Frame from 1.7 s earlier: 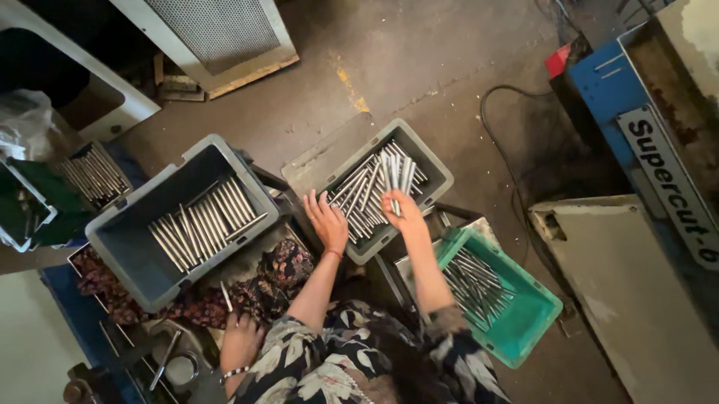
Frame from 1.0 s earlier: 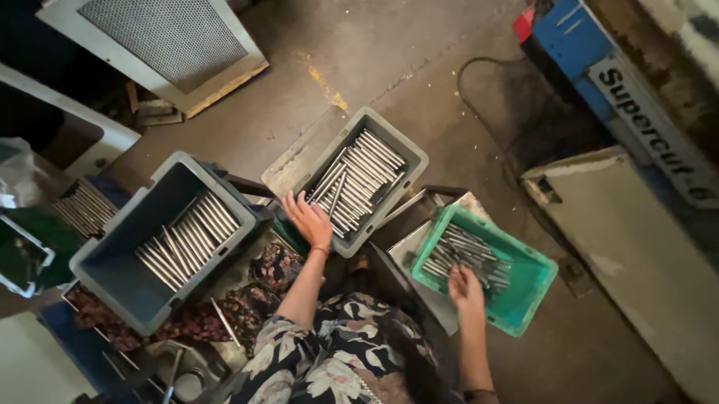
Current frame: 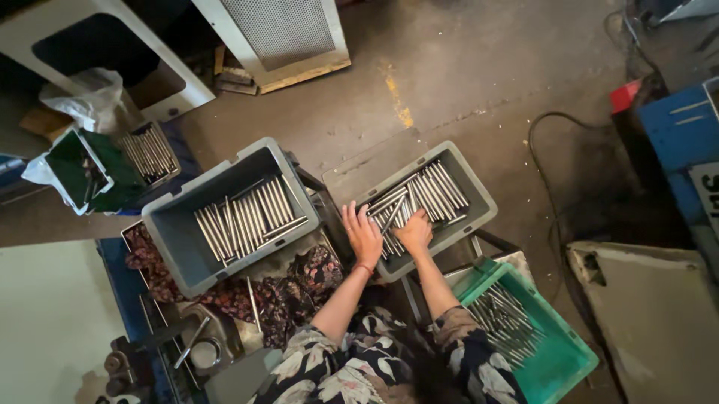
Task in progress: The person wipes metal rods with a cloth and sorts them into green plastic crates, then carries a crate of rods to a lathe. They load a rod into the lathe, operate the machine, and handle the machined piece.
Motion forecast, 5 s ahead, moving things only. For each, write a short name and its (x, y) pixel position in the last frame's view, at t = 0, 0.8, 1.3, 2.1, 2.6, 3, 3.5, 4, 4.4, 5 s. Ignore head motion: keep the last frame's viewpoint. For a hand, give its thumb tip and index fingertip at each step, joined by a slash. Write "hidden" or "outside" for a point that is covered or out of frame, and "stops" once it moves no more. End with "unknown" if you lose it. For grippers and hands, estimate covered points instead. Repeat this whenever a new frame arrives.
bunch of steel rods: (409, 211) (417, 204) (526, 326) hidden hidden hidden hidden hidden hidden hidden
bunch of steel rods: hidden hidden hidden hidden (431, 195) (423, 197) (516, 287) (506, 314) hidden hidden
right hand: (391, 229)/(420, 210) (408, 217)/(408, 220) (507, 342)/(513, 331) (419, 215)/(449, 185) (413, 213)/(441, 196) (408, 206)/(424, 198) (502, 300)/(502, 289) (495, 300)/(503, 290) (396, 208)/(430, 211) (388, 232)/(414, 215)

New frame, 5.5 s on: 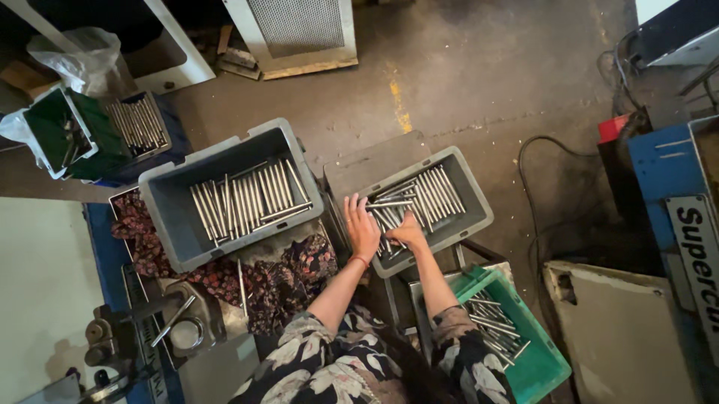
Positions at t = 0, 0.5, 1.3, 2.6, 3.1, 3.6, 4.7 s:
green plastic crate of loose rods: (502, 337) (502, 337) (502, 337) (502, 337) (502, 337) (502, 337) (491, 324)
dark floral cloth: (292, 278) (292, 278) (292, 278) (292, 278) (292, 278) (295, 288) outside
bunch of steel rods: (395, 227) (402, 213) (490, 340) hidden hidden hidden hidden
bunch of steel rods: hidden hidden hidden (390, 230) (395, 239) (476, 294) hidden
left hand: (369, 214)/(365, 199) (367, 212)/(363, 196) (365, 213)/(362, 197) (372, 217)/(368, 203) (374, 215)/(370, 202) (331, 281)/(313, 245) (464, 293)/(450, 264)
right hand: (385, 232)/(399, 212) (398, 228)/(398, 229) (476, 341)/(476, 340) (381, 235)/(393, 226) (380, 230)/(386, 235) (474, 315)/(485, 304) (547, 377)/(542, 372)

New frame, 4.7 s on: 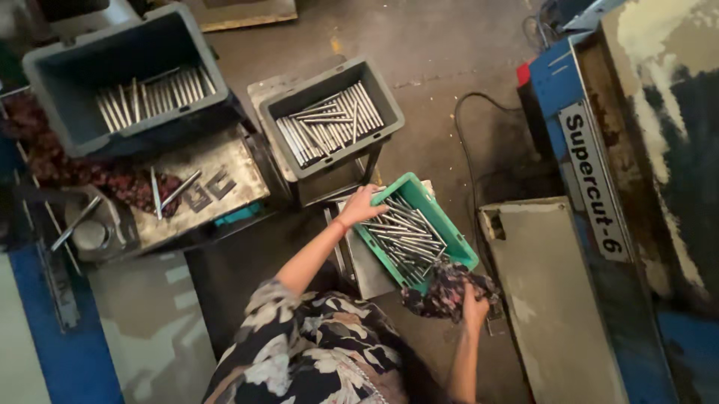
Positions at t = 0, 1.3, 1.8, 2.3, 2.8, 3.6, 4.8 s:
green plastic crate of loose rods: (413, 236) (384, 287) (364, 349) outside outside outside outside
dark floral cloth: (452, 292) (426, 277) (389, 328) outside outside outside outside
left hand: (388, 208)/(376, 185) (346, 308)/(339, 301) (342, 377)/(339, 373) outside outside outside outside
right hand: (462, 275)/(458, 273) (412, 250)/(408, 242) (380, 292)/(382, 289) outside outside outside outside

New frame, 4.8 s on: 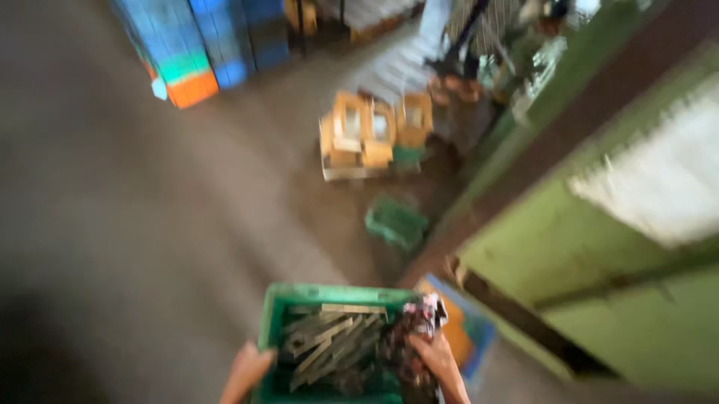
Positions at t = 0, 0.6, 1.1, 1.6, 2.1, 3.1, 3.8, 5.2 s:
green plastic crate of loose rods: (343, 346) (291, 133) (287, 40) outside outside outside stops
dark floral cloth: (416, 342) (350, 154) (341, 88) (368, 40) (389, 4) outside outside outside
left hand: (274, 340)/(263, 343) (244, 148)/(243, 150) (254, 46)/(255, 50) (302, 10)/(300, 15) outside outside outside outside
right hand: (412, 337)/(420, 325) (347, 144)/(347, 151) (336, 73)/(337, 79) (364, 20)/(365, 27) outside outside outside outside

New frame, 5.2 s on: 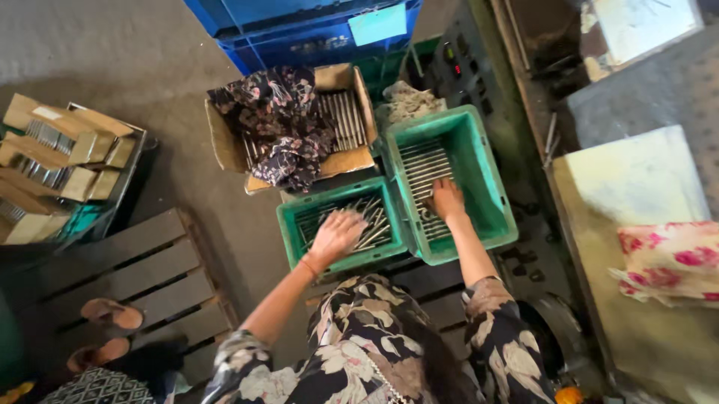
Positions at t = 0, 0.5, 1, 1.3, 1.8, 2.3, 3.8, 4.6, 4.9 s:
steel rod: hidden hidden hidden hidden (491, 332) outside (609, 392) outside (600, 370)
small metal clamp collar: hidden (432, 213) (421, 216) (456, 229) (551, 310) (607, 403) (609, 384) (644, 393) (618, 362)
small metal key wrench: hidden hidden (439, 213) (483, 245) (566, 337) outside outside outside (609, 400)
left hand: (358, 234)/(367, 220) (351, 230)/(351, 223) (349, 229)/(350, 217) (358, 219)/(353, 223) (535, 319)/(557, 301) outside/(626, 402) outside/(618, 397) outside (633, 388)/(621, 377)
right hand: (421, 197)/(434, 178) (421, 211)/(442, 202) (430, 210)/(429, 206) (479, 244)/(479, 237) (572, 351)/(577, 343) outside outside outside (598, 403)/outside

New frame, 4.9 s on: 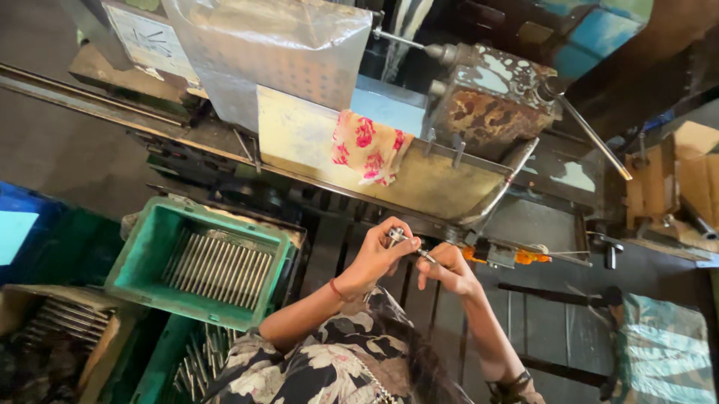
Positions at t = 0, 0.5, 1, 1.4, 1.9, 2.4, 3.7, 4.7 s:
steel rod: (384, 258) (432, 178) (401, 81) (397, 81) (395, 53) (397, 50) (401, 35) hidden
small metal clamp collar: (395, 236) (451, 151) (389, 56) (385, 57) (374, 46) (374, 43) hidden hidden
small metal key wrench: (427, 257) (476, 182) hidden hidden hidden hidden hidden (291, 233)
steel rod with clamp collar: (399, 39) (399, 39) (402, 42) (386, 56) (384, 51) (387, 48) (297, 202) (249, 254)
left hand: (416, 241)/(408, 241) (462, 158)/(458, 159) (404, 42)/(394, 38) (396, 45)/(386, 44) (393, 39)/(374, 37) (393, 36)/(377, 37) (312, 196)/(306, 206) (259, 223)/(264, 246)
right hand: (422, 269)/(425, 284) (469, 191)/(472, 206) (617, 160)/(612, 185) (624, 163)/(617, 184) (623, 169)/(613, 189) (623, 179)/(616, 198) (388, 204)/(384, 201) (278, 235)/(276, 231)

